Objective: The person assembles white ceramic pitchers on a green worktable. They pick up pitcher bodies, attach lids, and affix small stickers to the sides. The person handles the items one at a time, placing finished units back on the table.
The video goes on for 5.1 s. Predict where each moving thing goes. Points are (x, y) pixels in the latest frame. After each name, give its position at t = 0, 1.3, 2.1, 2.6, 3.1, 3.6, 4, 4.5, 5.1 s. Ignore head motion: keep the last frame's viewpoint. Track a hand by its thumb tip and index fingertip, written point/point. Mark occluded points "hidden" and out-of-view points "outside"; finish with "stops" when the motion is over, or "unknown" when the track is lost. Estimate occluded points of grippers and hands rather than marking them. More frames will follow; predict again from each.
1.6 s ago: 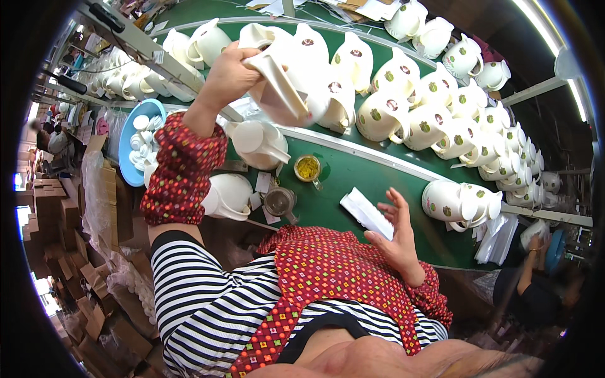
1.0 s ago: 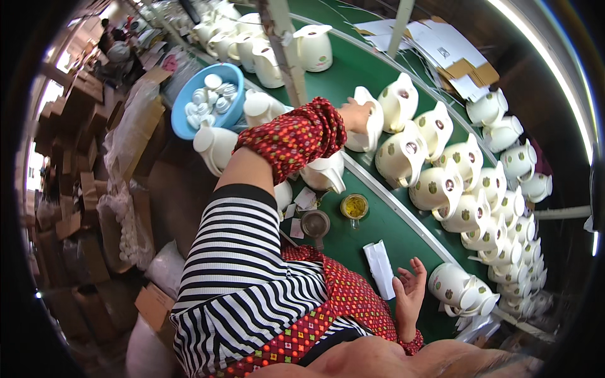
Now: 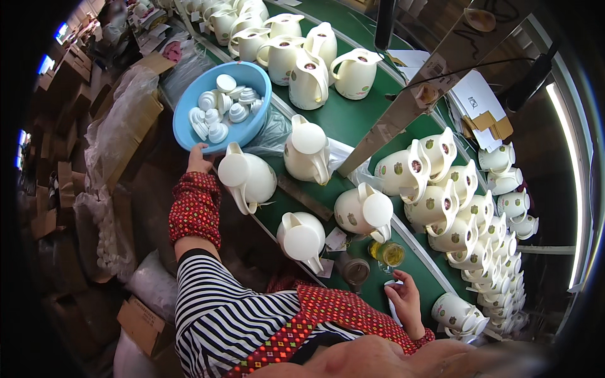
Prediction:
blue plastic basin: (222, 107) (450, 335) (399, 363) (408, 345) (419, 351) stops
white screw lid: hidden hidden hidden hidden hidden (425, 342) (493, 260) (496, 266) (496, 266)
white screw lid: hidden hidden hidden hidden hidden hidden (409, 342) (446, 331) (506, 292)
left hand: (206, 143)/(208, 143) (402, 343)/(411, 326) (444, 317)/(452, 301) (422, 340)/(435, 339) (405, 334)/(417, 324) (415, 341)/(430, 335) (486, 268)/(499, 269) (475, 310)/(495, 291) (429, 343)/(435, 339)
right hand: (385, 290)/(395, 272) outside/(432, 370) outside (381, 373)/(378, 368) (406, 347)/(415, 340) (410, 341)/(422, 340) (408, 337)/(422, 337) (457, 335)/(456, 330) (520, 279)/(512, 280)

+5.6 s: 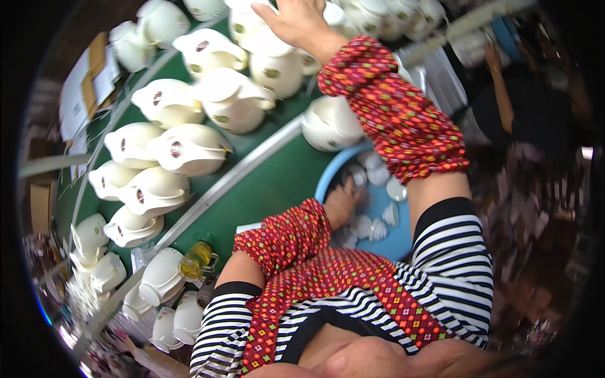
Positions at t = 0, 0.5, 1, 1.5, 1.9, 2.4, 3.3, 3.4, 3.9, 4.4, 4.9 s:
white screw lid: (268, 40) (268, 40) (268, 40) (268, 40) (268, 40) (268, 40) (268, 40) (268, 40) (268, 40) (291, 36) (291, 34)
white screw lid: hidden (348, 194) (226, 75) (200, 41) (207, 32) stops
white screw lid: hidden hidden hidden hidden (373, 164) (287, 148) (176, 137) stops
white screw lid: hidden hidden hidden hidden hidden (351, 241) (156, 84) (154, 88) (157, 84) stops
left hand: (348, 209)/(360, 189) (354, 193)/(354, 175) (241, 82)/(209, 51) (209, 44)/(200, 23) (219, 41)/(203, 16) (302, 179)/(303, 132) (187, 89)/(151, 62) (176, 89)/(149, 70) (290, 101)/(272, 69) (318, 88)/(304, 62) (316, 86)/(309, 61)
right hand: (252, 10)/outside (369, 176)/(368, 156) (357, 181)/(364, 160) (358, 180)/(366, 161) (367, 172)/(378, 156) (373, 175)/(327, 178) (320, 165)/(289, 146) (347, 163)/(319, 160) (304, 52)/(312, 25) (315, 39)/(279, 25) (283, 42)/(284, 10)

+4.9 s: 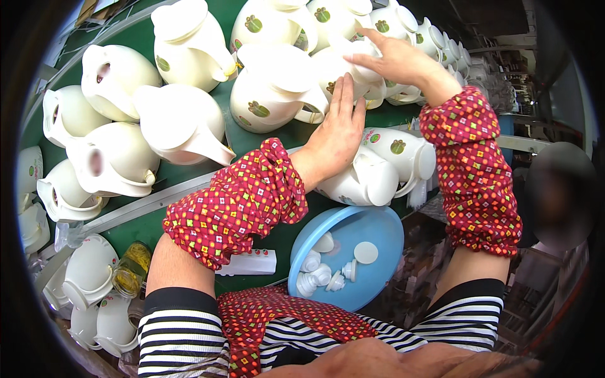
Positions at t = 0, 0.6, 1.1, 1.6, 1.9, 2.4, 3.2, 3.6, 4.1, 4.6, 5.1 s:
white screw lid: (288, 68) (288, 68) (288, 68) (288, 68) (288, 68) (288, 68) (288, 68) (289, 69) (274, 81) (291, 72) (301, 74)
left hand: (350, 127)/(359, 98) (354, 130)/(362, 107) (353, 131)/(363, 108) (352, 129)/(361, 107) (353, 130)/(362, 108) (353, 130)/(361, 110) (353, 131)/(357, 110) (316, 133)/(270, 89) (315, 105)/(264, 62) (315, 103)/(264, 62) (319, 101)/(271, 62)
right hand: (349, 63)/(364, 29) (379, 72)/(343, 56) (374, 74)/(356, 45) (375, 75)/(358, 33) (369, 81)/(352, 44) (369, 78)/(373, 41) (350, 54)/(387, 55) (289, 72)/(318, 44) (313, 86)/(275, 70) (311, 83)/(307, 38) (305, 95)/(308, 48)

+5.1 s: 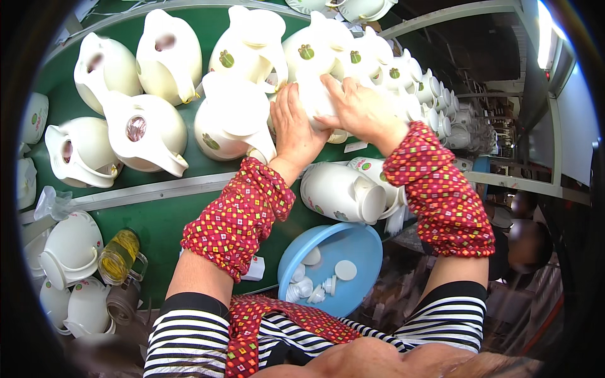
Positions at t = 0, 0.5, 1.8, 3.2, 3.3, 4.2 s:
white screw lid: (238, 106) (238, 106) (238, 106) (235, 92) stops
white screw lid: (259, 26) (259, 26) (259, 26) (244, 26) (242, 25) (251, 29)
left hand: (327, 126)/(296, 84) (348, 126)/(344, 80) (347, 112)/(339, 78) (307, 122)/(283, 76) (302, 119)/(279, 75) (302, 123)/(282, 86)
right hand: (320, 119)/(330, 79) (321, 27)/(351, 23) (329, 43)/(337, 22) (251, 42)/(265, 10) (262, 44)/(258, 13) (263, 50)/(266, 17)

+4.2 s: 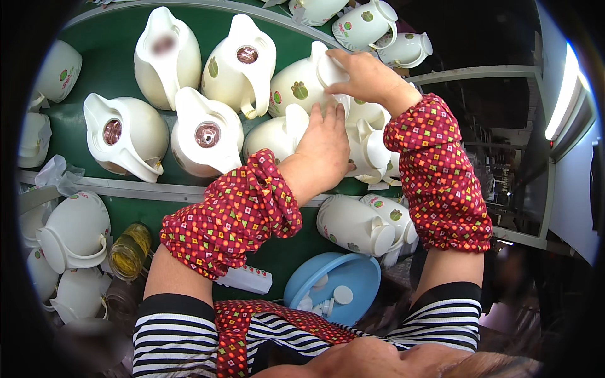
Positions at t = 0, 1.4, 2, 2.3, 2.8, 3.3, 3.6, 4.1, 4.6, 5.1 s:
white screw lid: (320, 130) (311, 155) (311, 154) (316, 149) (312, 158) (321, 154) (320, 155) (326, 152) (327, 153) (332, 148)
left hand: (346, 164)/(336, 126) (313, 171)/(290, 122) (316, 172)/(294, 123) (316, 172)/(294, 123) (318, 173)/(297, 123) (317, 173)/(297, 124) (318, 173)/(298, 124) (320, 173)/(300, 125) stops
right hand: (328, 89)/(335, 56) (308, 166)/(313, 107) (344, 158)/(307, 148) (315, 155)/(333, 116) (343, 158)/(305, 153) (337, 169)/(318, 133) (339, 160)/(314, 137) (333, 167)/(325, 127) (328, 164)/(327, 123) (324, 161)/(324, 116)

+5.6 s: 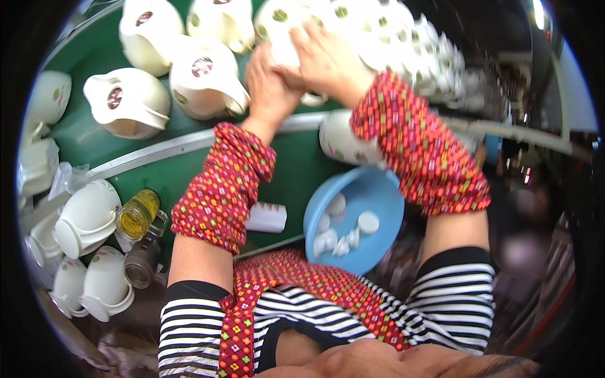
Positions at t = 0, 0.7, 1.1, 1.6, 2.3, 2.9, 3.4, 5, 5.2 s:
white screw lid: hidden hidden (317, 190) hidden hidden (300, 187) (127, 94) (146, 82) (146, 82)
white screw lid: hidden hidden hidden hidden hidden (266, 244) (128, 180) (182, 0) (182, 0)
white screw lid: (368, 222) (365, 221) (363, 221) (346, 219) (347, 199) (346, 194) (222, 49) hidden hidden
left hand: (305, 79)/(274, 41) (325, 150)/(330, 121) (317, 222)/(319, 212) (307, 228)/(303, 217) (327, 220)/(323, 216) (299, 214)/(301, 164) (122, 127)/(97, 108) (260, 44)/(234, 18) (276, 66)/(251, 28)
right hand: (278, 66)/(286, 34) (357, 158)/(366, 141) (349, 242)/(348, 224) (339, 228)/(348, 214) (341, 208)/(353, 195) (340, 210)/(342, 176) (254, 54)/(222, 28) outside outside

